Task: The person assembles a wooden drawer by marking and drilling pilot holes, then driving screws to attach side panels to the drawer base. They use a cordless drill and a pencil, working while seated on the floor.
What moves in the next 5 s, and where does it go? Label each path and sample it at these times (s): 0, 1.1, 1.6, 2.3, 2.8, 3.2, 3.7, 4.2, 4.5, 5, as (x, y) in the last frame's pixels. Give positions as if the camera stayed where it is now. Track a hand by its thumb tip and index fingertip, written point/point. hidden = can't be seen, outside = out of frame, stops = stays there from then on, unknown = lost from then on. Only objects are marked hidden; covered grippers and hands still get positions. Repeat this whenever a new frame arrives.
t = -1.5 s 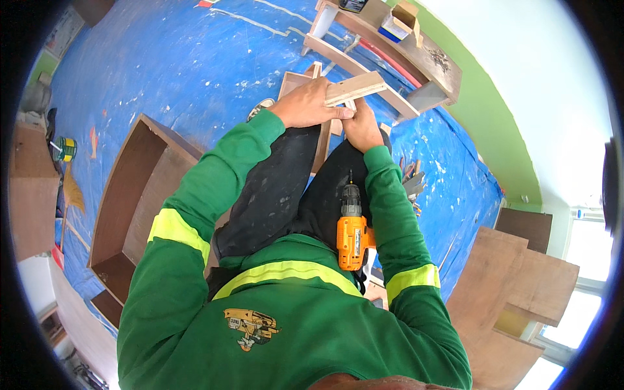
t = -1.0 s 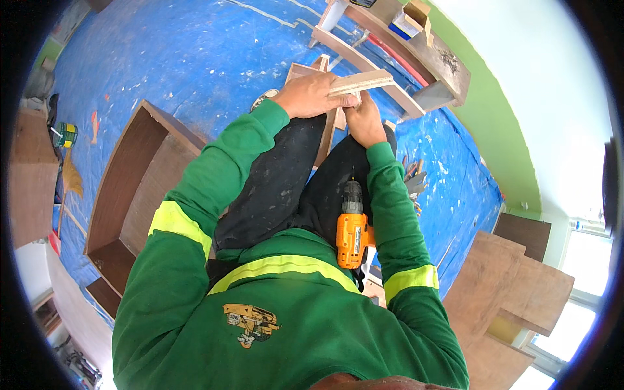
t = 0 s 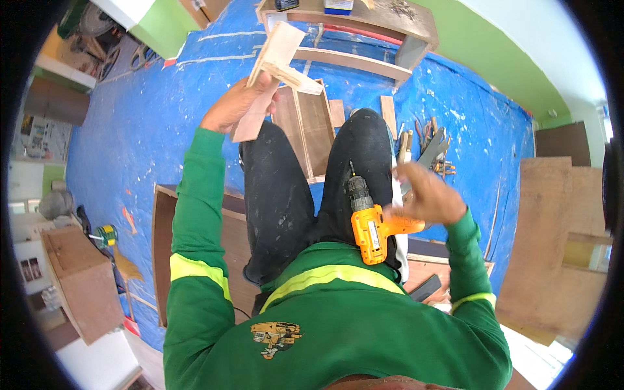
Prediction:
T-shaped plywood assembly: (271, 80) (299, 107) (313, 109) (324, 115) (323, 116) (323, 117) (301, 87) (300, 125) (292, 125) (288, 140)
left hand: (266, 73)/(281, 84) (259, 100)/(316, 96) (283, 103)/(328, 99) (291, 94)/(338, 106) (300, 97)/(338, 106) (302, 99)/(338, 109) (307, 97)/(295, 77) (298, 142)/(287, 116) (302, 138)/(282, 124) (280, 114)/(277, 107)
right hand: (387, 219)/(396, 174) (387, 248)/(403, 207) (392, 248)/(408, 201) (392, 246)/(407, 194) (396, 222)/(416, 169) (398, 216)/(416, 164) (415, 91)/(422, 67) outside outside outside

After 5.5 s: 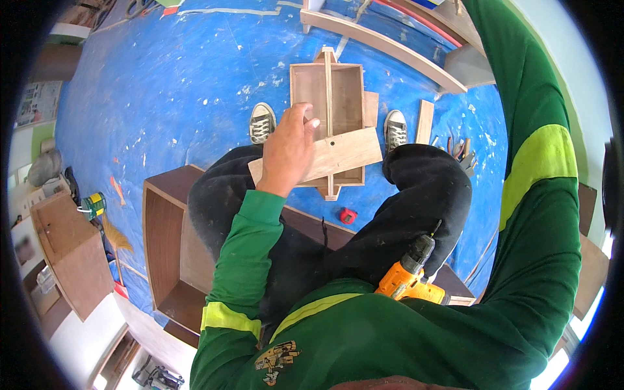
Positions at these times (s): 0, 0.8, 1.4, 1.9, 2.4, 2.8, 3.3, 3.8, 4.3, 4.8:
T-shaped plywood assembly: (318, 158) (338, 180) (365, 240) (324, 163) (324, 157) (315, 157) (310, 161) (307, 153) (289, 153) (289, 153)
orange cordless drill: (405, 275) (405, 275) (405, 275) (400, 276) (449, 212) (376, 173) (370, 162) (374, 164) (384, 161) (381, 162)
small black screw: hidden (432, 79) hidden hidden hidden hidden (295, 135) (308, 143) (320, 151) (318, 140)
left hand: (314, 121)/(307, 106) (360, 120)/(348, 97) (374, 162)/(367, 148) (303, 125)/(299, 120) (301, 125)/(295, 124) (296, 132)/(290, 131) (298, 138)/(290, 138) (291, 139)/(293, 132) (307, 141)/(310, 135) (320, 141)/(324, 137)
right hand: outside (443, 79)/(440, 70) (438, 222)/(456, 192) (414, 292)/(438, 259) (415, 234)/(413, 214) (371, 200)/(367, 188) (363, 188)/(360, 177) (370, 184)/(374, 184) (368, 183)/(364, 175) (366, 185)/(363, 178)

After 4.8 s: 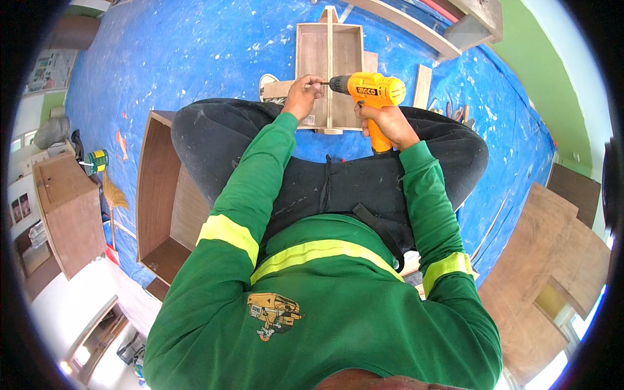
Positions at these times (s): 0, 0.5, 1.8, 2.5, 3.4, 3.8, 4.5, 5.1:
T-shaped plywood assembly: (287, 90) (287, 90) (296, 94) (295, 90) (296, 86) (289, 86) (275, 28) (307, 49)
orange cordless drill: (373, 94) (363, 98) (322, 107) (331, 99) (319, 95) (316, 93) (357, 116) (353, 126)
small black screw: (317, 84) (318, 87) hidden hidden hidden hidden (279, 50) (317, 75)
left hand: (318, 85)/(323, 82) (317, 86)/(323, 84) (302, 105)/(307, 105) (305, 95)/(310, 99) (311, 94)/(316, 91) (306, 93)/(307, 92) (276, 41)/(277, 41) (315, 65)/(313, 63)
right hand: (358, 113)/(355, 108) (351, 117)/(350, 111) (315, 118)/(320, 115) (323, 112)/(324, 111) (311, 106)/(320, 104) (309, 103)/(319, 99) (368, 118)/(370, 112) (329, 83)/(335, 71)

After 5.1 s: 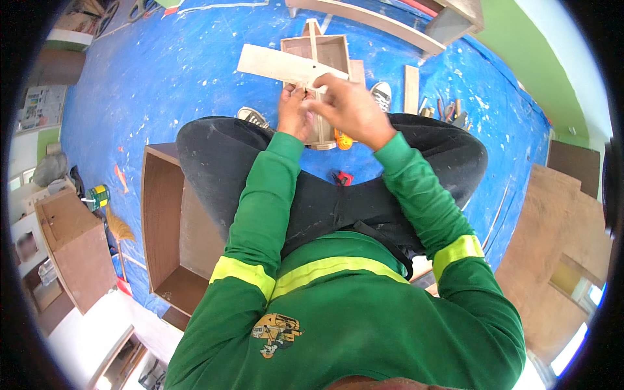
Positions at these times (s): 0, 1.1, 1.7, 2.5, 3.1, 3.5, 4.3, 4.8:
T-shaped plywood assembly: (293, 68) (328, 96) (338, 117) (354, 141) (354, 139) (359, 135) (372, 114) (331, 102)
small black screw: (306, 93) hidden hidden (370, 151) (366, 149) hidden hidden hidden
left hand: (302, 83)/(300, 81) (329, 110)/(333, 112) (345, 148)/(335, 101) (359, 168)/(362, 125) (358, 164)/(361, 123) (363, 157)/(365, 119) (382, 127)/(369, 96) (339, 118)/(328, 93)
right hand: (318, 102)/(323, 88) (373, 101)/(380, 100) (374, 92)/(377, 92) (376, 150)/(378, 144) (371, 150)/(377, 143) (381, 148)/(381, 142) (383, 120)/(393, 122) (335, 107)/(346, 104)

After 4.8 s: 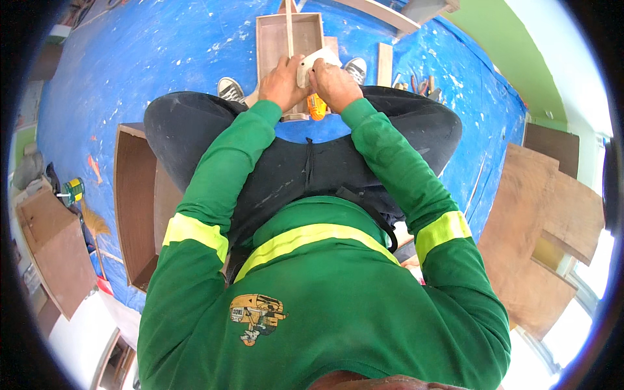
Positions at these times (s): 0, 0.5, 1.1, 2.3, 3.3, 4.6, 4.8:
T-shaped plywood assembly: (304, 70) (286, 75) (289, 77) (292, 80) (293, 76) (292, 79) (288, 82)
orange cordless drill: (317, 106) (317, 106) (317, 106) (334, 99) (339, 60) (325, 61) (322, 61)
left hand: (312, 86)/(301, 62) (297, 92)/(290, 80) (297, 88)/(293, 82) (300, 90)/(292, 89) (303, 86)/(296, 84) (305, 92)/(296, 81) (299, 94)/(286, 68)
right hand: (308, 73)/(319, 71) (294, 80)/(303, 79) (294, 82)/(303, 84) (352, 98)/(352, 92) (335, 84)/(332, 74) (323, 83)/(331, 81) (322, 84)/(332, 83)

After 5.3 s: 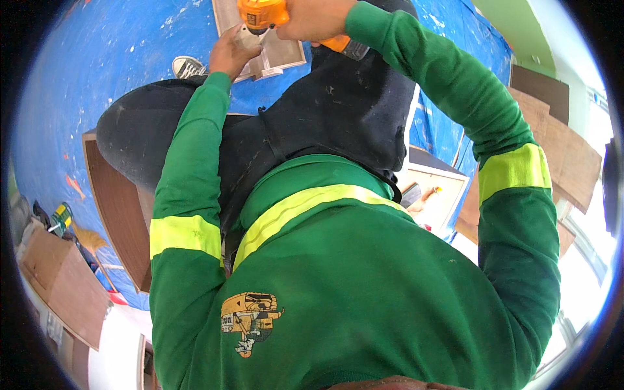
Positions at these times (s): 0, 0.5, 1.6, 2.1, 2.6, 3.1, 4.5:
T-shaped plywood assembly: (246, 41) (249, 41) (250, 41) (253, 40) (253, 39) (251, 40) (262, 37)
orange cordless drill: (264, 14) (262, 14) (261, 18) (264, 20) (263, 22) (265, 26) (288, 21)
left hand: (261, 49)/(247, 25) (262, 49)/(245, 24) (262, 50)/(244, 26) (263, 49)/(248, 24) (263, 46)/(247, 31) (264, 47)/(251, 26) (268, 52)/(264, 23)
right hand: (282, 28)/(278, 21) (278, 29)/(278, 22) (274, 31)/(275, 23) (279, 31)/(283, 23) (278, 30)/(275, 23) (281, 30)/(284, 27) (303, 32)/(304, 22)

